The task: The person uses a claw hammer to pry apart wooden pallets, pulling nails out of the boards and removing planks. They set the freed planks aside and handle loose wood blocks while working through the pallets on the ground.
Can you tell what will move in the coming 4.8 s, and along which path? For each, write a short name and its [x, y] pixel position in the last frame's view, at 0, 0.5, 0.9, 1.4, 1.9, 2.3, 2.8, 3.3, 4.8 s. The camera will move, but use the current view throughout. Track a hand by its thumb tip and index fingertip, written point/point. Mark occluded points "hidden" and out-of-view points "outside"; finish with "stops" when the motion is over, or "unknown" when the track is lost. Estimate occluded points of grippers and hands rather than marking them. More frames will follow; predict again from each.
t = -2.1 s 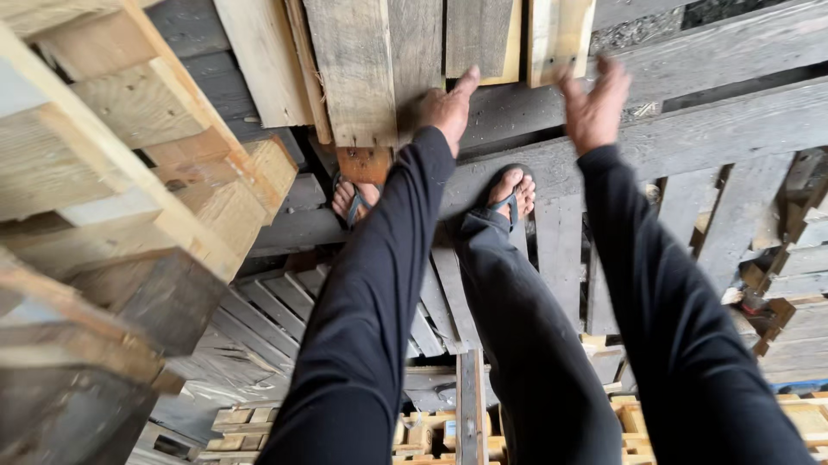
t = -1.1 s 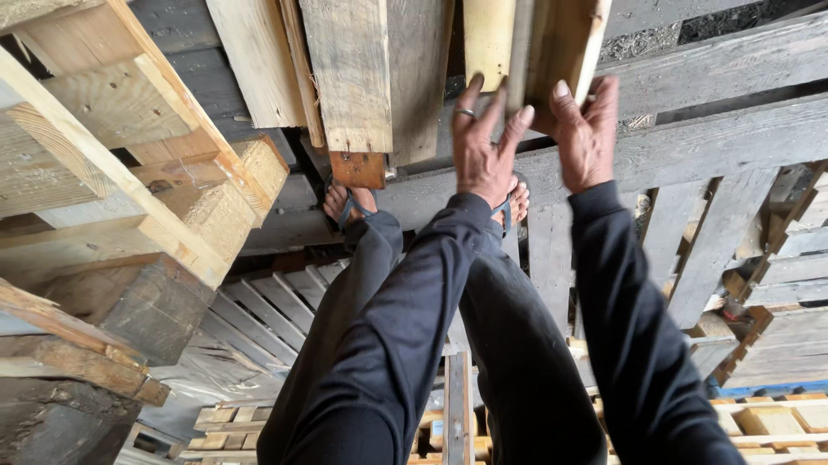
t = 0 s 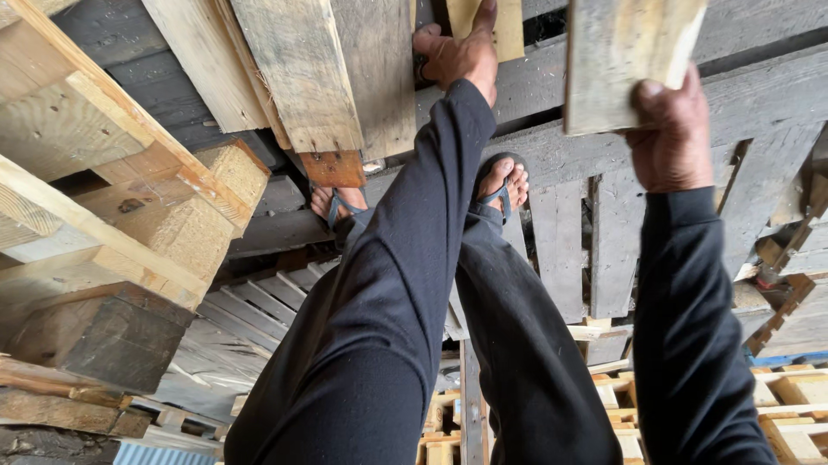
yellow wooden plank: [489, 26] [372, 1] [561, 462] hidden [540, 421] hidden hidden hidden outside
gray weathered plank: [627, 62] [633, 43] [666, 265] [651, 332] [585, 445] hidden hidden hidden hidden
pale wooden plank: [553, 89] [600, 155] [723, 257] [638, 336] hidden hidden hidden hidden hidden
left hand: outside/[428, 23] outside [483, 240]/[465, 207] [560, 223]/[577, 201] [598, 310]/[573, 238] unknown
right hand: [646, 89]/[649, 50] [664, 106]/[667, 58] [747, 345]/[654, 295] outside/[597, 290] [606, 270]/[533, 249] outside unknown

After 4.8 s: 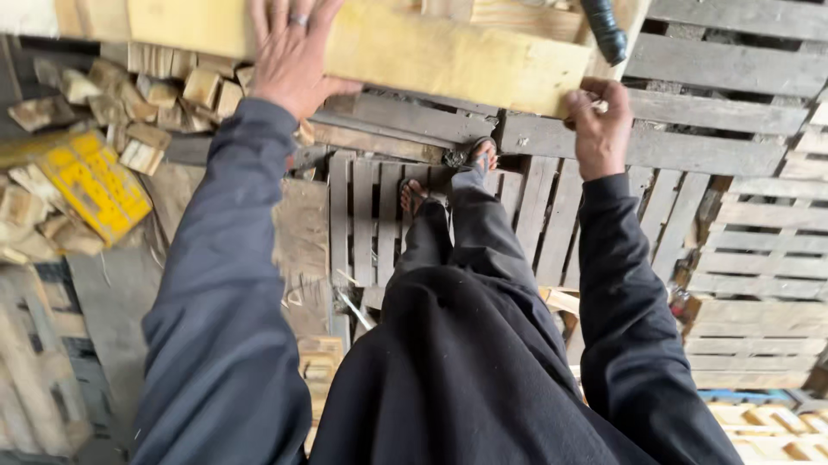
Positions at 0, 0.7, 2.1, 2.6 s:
yellow wooden plank: [362, 45] [376, 75] [401, 71] [405, 59]
left hand: [363, 88]/outside [501, 151]/[543, 62] [502, 145]/[553, 56] [458, 83]/[429, 20]
right hand: [575, 97]/[587, 84] [524, 148]/[550, 89] [516, 142]/[545, 80] [521, 134]/[564, 72]

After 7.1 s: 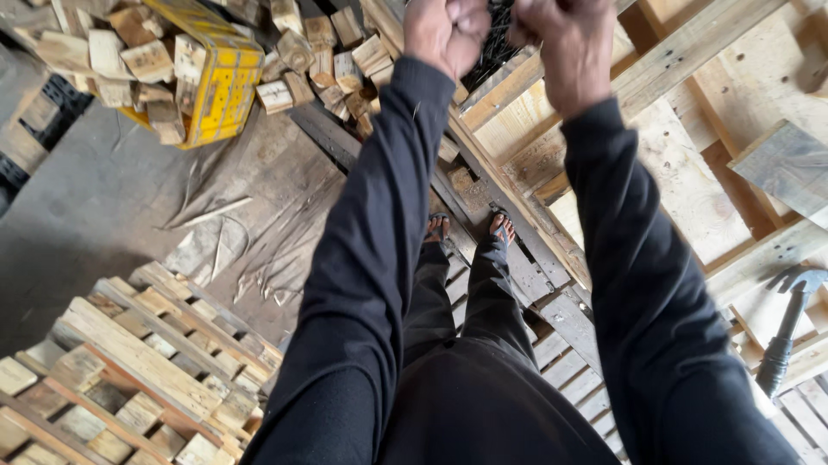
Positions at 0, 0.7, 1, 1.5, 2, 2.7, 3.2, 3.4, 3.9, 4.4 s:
yellow wooden plank: hidden [648, 327] [648, 327] [648, 327] [632, 333] [650, 351] [651, 342] [643, 335] stops
claw hammer with black handle: [785, 325] [785, 325] [785, 325] [702, 313] outside outside outside outside outside outside
handful of nails: [476, 23] [588, 367] [668, 368] [680, 361] [668, 340] [671, 395] [681, 416] [673, 412] [689, 370] hidden
left hand: outside [595, 387]/[596, 383] [682, 393]/[676, 386] [693, 369]/[683, 362] [684, 352]/[669, 341] [685, 412]/[682, 403] [679, 422]/[686, 419] [675, 417]/[682, 416] [699, 373]/[712, 366] [703, 375]/[709, 370]
right hand: outside/[522, 21] [610, 379]/[606, 375] [737, 430]/[730, 409] [686, 336]/[699, 336] outside outside outside outside outside outside

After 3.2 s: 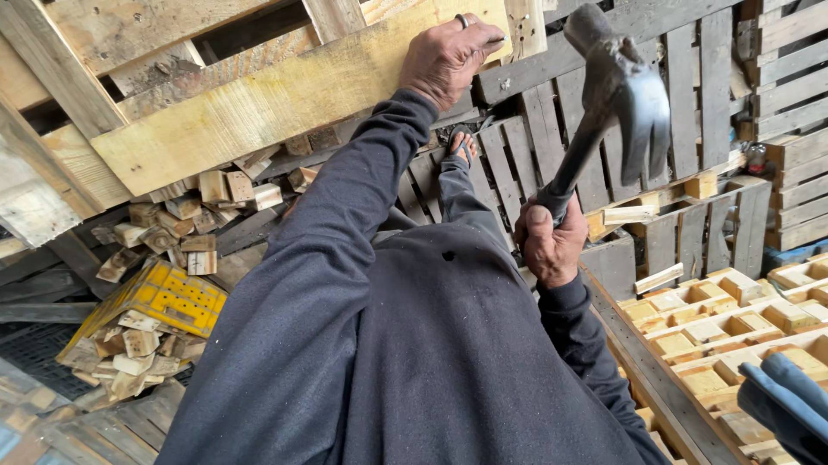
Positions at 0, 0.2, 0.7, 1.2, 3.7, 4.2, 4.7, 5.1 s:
claw hammer with black handle: [589, 136] [529, 120] [666, 200] [668, 192] [466, 176] [459, 160] [475, 173] [495, 107]
handful of nails: [493, 41] [490, 48] [435, 2] hidden hidden hidden hidden [397, 33]
left hand: [499, 49]/[500, 37] [498, 47]/[500, 36] outside outside unknown
right hand: [533, 204]/[535, 202] [522, 189]/[524, 194] [625, 224]/[603, 200] [635, 226]/[616, 233] [458, 193]/[447, 207] [463, 160]/[451, 179] [463, 193]/[449, 211] [483, 170]/[490, 181]

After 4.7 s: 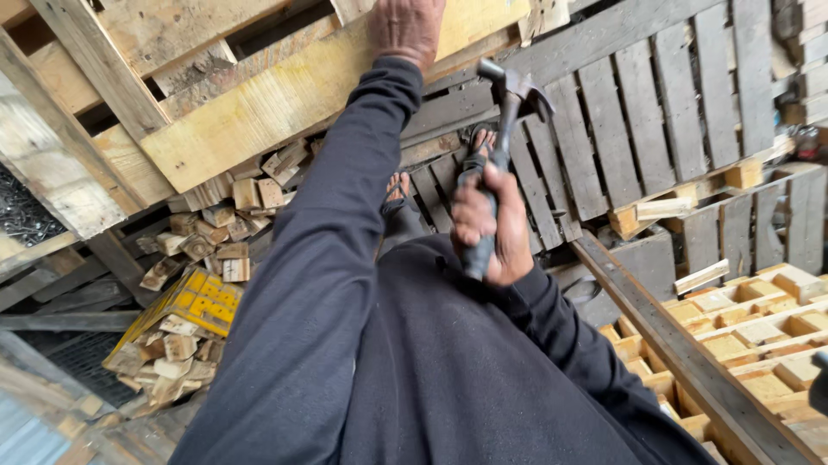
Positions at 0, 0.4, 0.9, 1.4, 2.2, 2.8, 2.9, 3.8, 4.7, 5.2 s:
yellow wooden plank: [330, 80] [324, 71] [324, 71] [324, 71] [314, 74] [310, 77] [308, 78] [309, 74] [293, 80] [310, 69]
claw hammer with black handle: [502, 142] [519, 80] [540, 67] [549, 80] [686, 14] outside [628, 82] outside [555, 35] [563, 104]
handful of nails: hidden [416, 15] [433, 22] outside outside outside outside hidden hidden hidden
right hand: [490, 165]/[476, 185] [510, 146]/[517, 159] [520, 140]/[528, 152] [529, 143]/[532, 153] [605, 144]/[586, 129] [704, 81]/[655, 71] [594, 80]/[578, 88] outside [544, 103]/[550, 119] [567, 164]/[562, 185]

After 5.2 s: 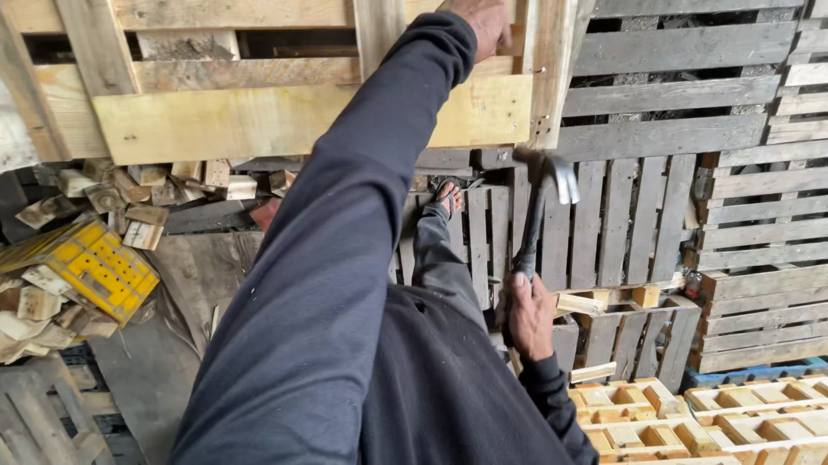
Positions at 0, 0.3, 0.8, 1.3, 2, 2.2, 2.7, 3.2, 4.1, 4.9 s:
yellow wooden plank: [314, 120] [314, 120] [314, 120] [314, 124] [345, 131] [355, 135] [342, 127] [308, 137] [331, 123] [332, 124]
claw hammer with black handle: [534, 220] [556, 249] [486, 6] hidden hidden hidden hidden hidden hidden [383, 2]
handful of nails: hidden hidden hidden hidden hidden hidden hidden hidden [304, 113] [283, 177]
left hand: [503, 29]/[511, 30] [460, 25]/[457, 34] [259, 181]/[275, 173] [161, 134]/[157, 122] [148, 133]/[146, 117] [146, 133]/[142, 120] [187, 135]/[146, 109] [334, 152]/[300, 127] [336, 135]/[307, 84] [279, 174]/[285, 168]
right hand: [522, 274]/[512, 288] [532, 294]/[525, 301] [475, 44]/[496, 28] [429, 156]/[427, 152] [379, 145]/[395, 121] [396, 141]/[411, 125] [380, 140]/[396, 122] unknown

